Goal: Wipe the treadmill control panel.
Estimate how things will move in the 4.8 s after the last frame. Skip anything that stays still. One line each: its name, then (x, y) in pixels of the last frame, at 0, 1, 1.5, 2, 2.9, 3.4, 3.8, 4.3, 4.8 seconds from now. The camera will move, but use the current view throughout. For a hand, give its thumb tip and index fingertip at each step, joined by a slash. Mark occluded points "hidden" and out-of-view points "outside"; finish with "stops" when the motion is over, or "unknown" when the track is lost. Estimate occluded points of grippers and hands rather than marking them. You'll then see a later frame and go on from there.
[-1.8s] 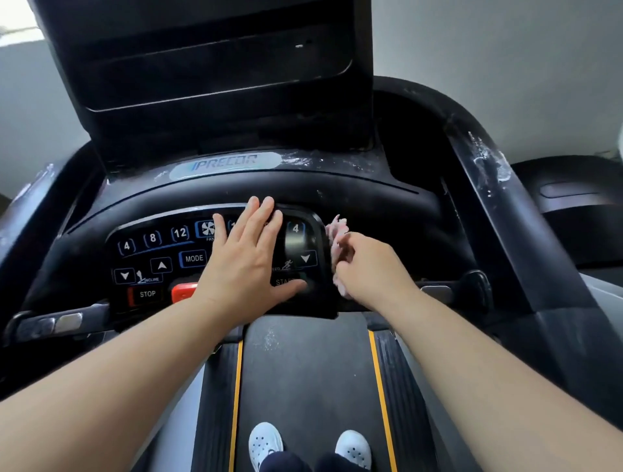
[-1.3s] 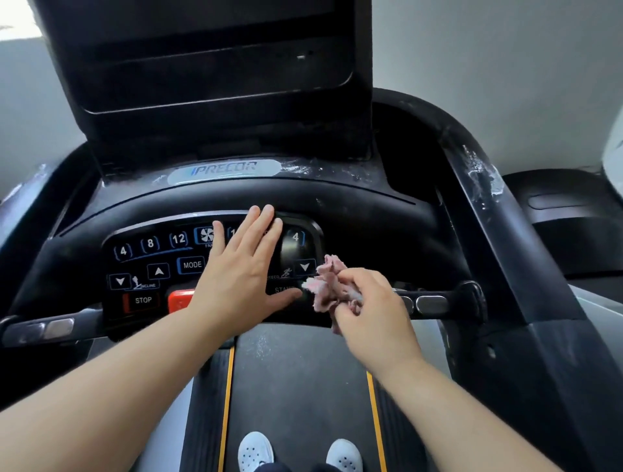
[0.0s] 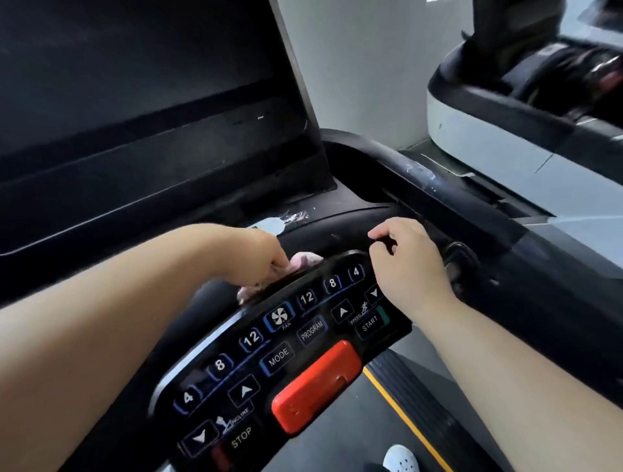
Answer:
pink striped cleaning cloth: (297, 265) (165, 368) (151, 412) (152, 438) outside outside outside outside (191, 449)
left hand: (261, 271)/(268, 284) (156, 390)/(154, 393) (147, 403)/(160, 400) (164, 437)/(150, 466) outside outside outside outside/(220, 454) outside/(191, 423)
right hand: (380, 241)/(368, 236) (273, 282)/(256, 273) (260, 291)/(242, 292) (247, 296)/(231, 297) (257, 404)/(228, 398) (315, 399)/(289, 395) (329, 401)/(303, 394) (324, 406)/(302, 393) (313, 455)/(288, 440)

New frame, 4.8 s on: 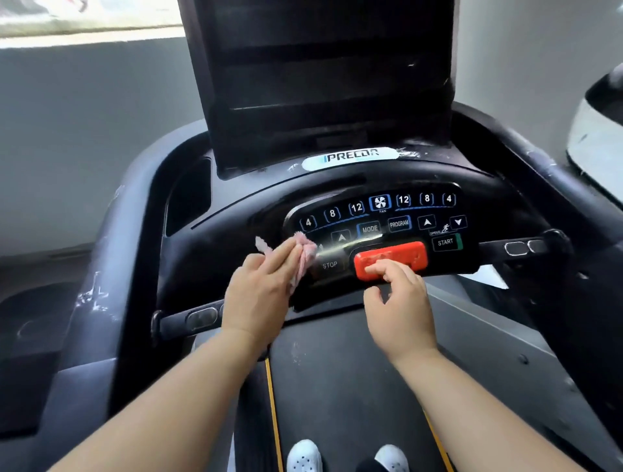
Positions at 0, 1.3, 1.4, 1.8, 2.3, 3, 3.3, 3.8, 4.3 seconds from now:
pink striped cleaning cloth: (298, 257) (305, 299) (345, 336) (358, 302) (371, 299) (536, 240) (511, 233) (537, 230) (525, 246)
left hand: (281, 271)/(301, 245) (246, 261)/(272, 250) (280, 262)/(307, 251) (336, 247)/(353, 242) (331, 258)/(345, 254) (435, 253)/(444, 233) (465, 257)/(464, 230) (466, 255)/(462, 228) (476, 246)/(463, 229)
right hand: (376, 289)/(364, 272) (322, 303)/(310, 286) (365, 326)/(359, 316) (364, 303)/(365, 295) (373, 299)/(376, 290) (538, 249)/(543, 219) (522, 239)/(502, 241) (544, 241)/(535, 244) (532, 235)/(535, 241)

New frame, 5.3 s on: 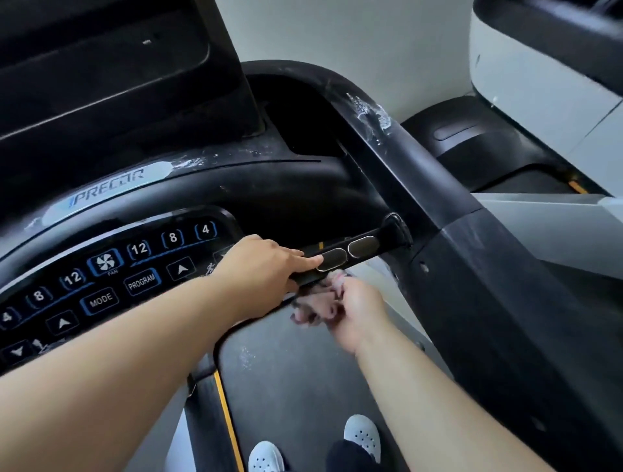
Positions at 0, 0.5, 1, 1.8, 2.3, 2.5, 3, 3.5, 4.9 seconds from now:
pink striped cleaning cloth: (316, 304) (289, 318) (332, 300) (374, 232) (174, 336) (79, 369) outside outside (12, 414)
left hand: (304, 275)/(332, 245) (272, 278)/(283, 283) (280, 276)/(285, 283) (247, 292)/(261, 290) (152, 315)/(183, 307) (59, 350)/(100, 338) outside outside outside/(26, 382)
right hand: (326, 284)/(323, 286) (294, 306)/(303, 300) (336, 293)/(352, 296) (375, 259)/(358, 253) (150, 304)/(140, 276) (26, 311)/(16, 325) outside outside (3, 346)/outside

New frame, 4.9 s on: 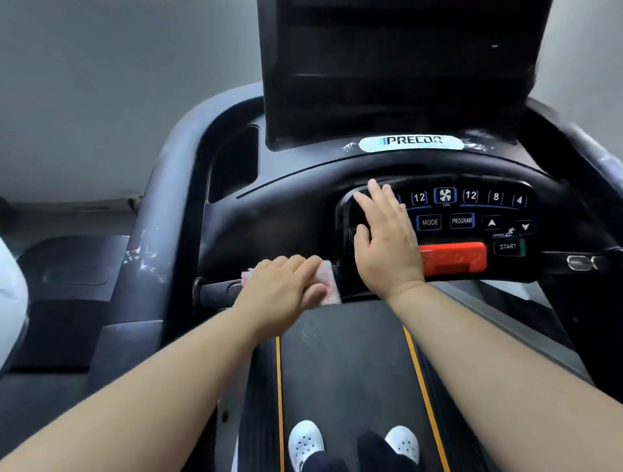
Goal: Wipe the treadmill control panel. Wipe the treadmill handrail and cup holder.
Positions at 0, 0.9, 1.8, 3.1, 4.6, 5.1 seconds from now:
pink striped cleaning cloth: (316, 282) (288, 277) (247, 284) (301, 275) (338, 212) (490, 187)
left hand: (321, 286)/(314, 263) (331, 267)/(325, 270) (241, 299)/(250, 288) (321, 255)/(310, 280) (338, 173)/(354, 187) (486, 140)/(489, 136)
right hand: (363, 227)/(355, 194) (361, 230)/(357, 192) (359, 238)/(358, 196) (356, 243)/(358, 196) (359, 191)/(355, 184) (513, 172)/(487, 171)

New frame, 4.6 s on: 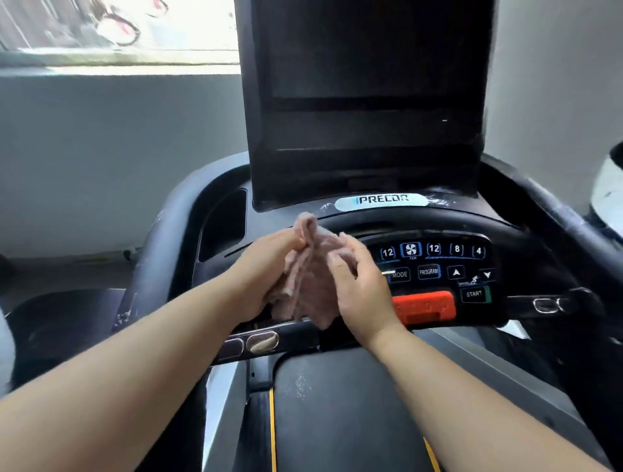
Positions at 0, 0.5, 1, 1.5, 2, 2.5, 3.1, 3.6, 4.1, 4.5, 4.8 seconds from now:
pink striped cleaning cloth: (311, 272) (444, 245) (514, 205) (479, 167) (505, 185) (559, 240) (516, 221) (555, 254) (496, 239) (515, 246) (468, 213)
left hand: (308, 239)/(323, 250) (433, 207)/(436, 202) (474, 192)/(479, 186) (479, 188)/(482, 187) (492, 194)/(497, 195) (497, 214)/(493, 221) (494, 217)/(481, 224) (550, 268)/(536, 259) (511, 228)/(506, 216) (514, 267)/(555, 245) (470, 237)/(489, 219)
right hand: (328, 254)/(325, 246) (462, 231)/(442, 229) (508, 214)/(494, 204) (467, 177)/(458, 161) (504, 196)/(493, 190) (542, 263)/(534, 235) (499, 236)/(487, 225) (576, 281)/(554, 256) (571, 274)/(551, 253) (563, 277)/(550, 256) (560, 270)/(544, 253)

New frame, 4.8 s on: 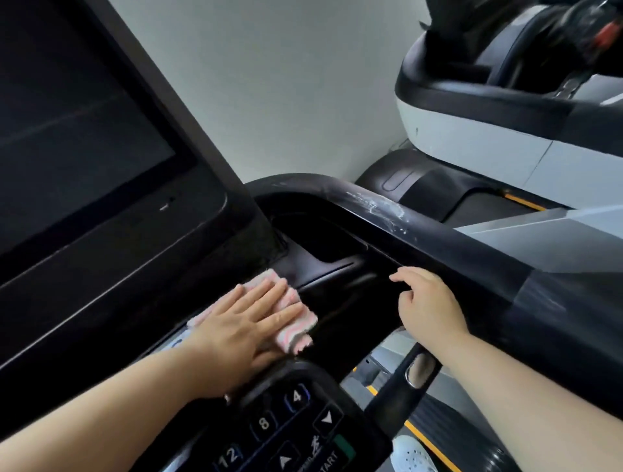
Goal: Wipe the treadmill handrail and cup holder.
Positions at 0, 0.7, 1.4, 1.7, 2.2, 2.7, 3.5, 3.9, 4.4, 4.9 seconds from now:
pink striped cleaning cloth: (271, 313) (217, 339) (262, 304) (280, 305) (295, 311) (158, 386) outside (194, 356) (187, 354) (156, 382)
left hand: (289, 348)/(301, 300) (245, 350)/(249, 290) (285, 311)/(294, 272) (304, 324)/(323, 288) (311, 342)/(339, 326) (196, 418)/(192, 357) outside outside outside outside
right hand: (412, 292)/(388, 276) (359, 313)/(346, 272) (365, 302)/(344, 275) (380, 259)/(362, 244) (409, 285)/(387, 271) (370, 301)/(348, 293) outside/(4, 443) (167, 353)/(183, 304) (160, 366)/(184, 322) (127, 416)/(148, 352)

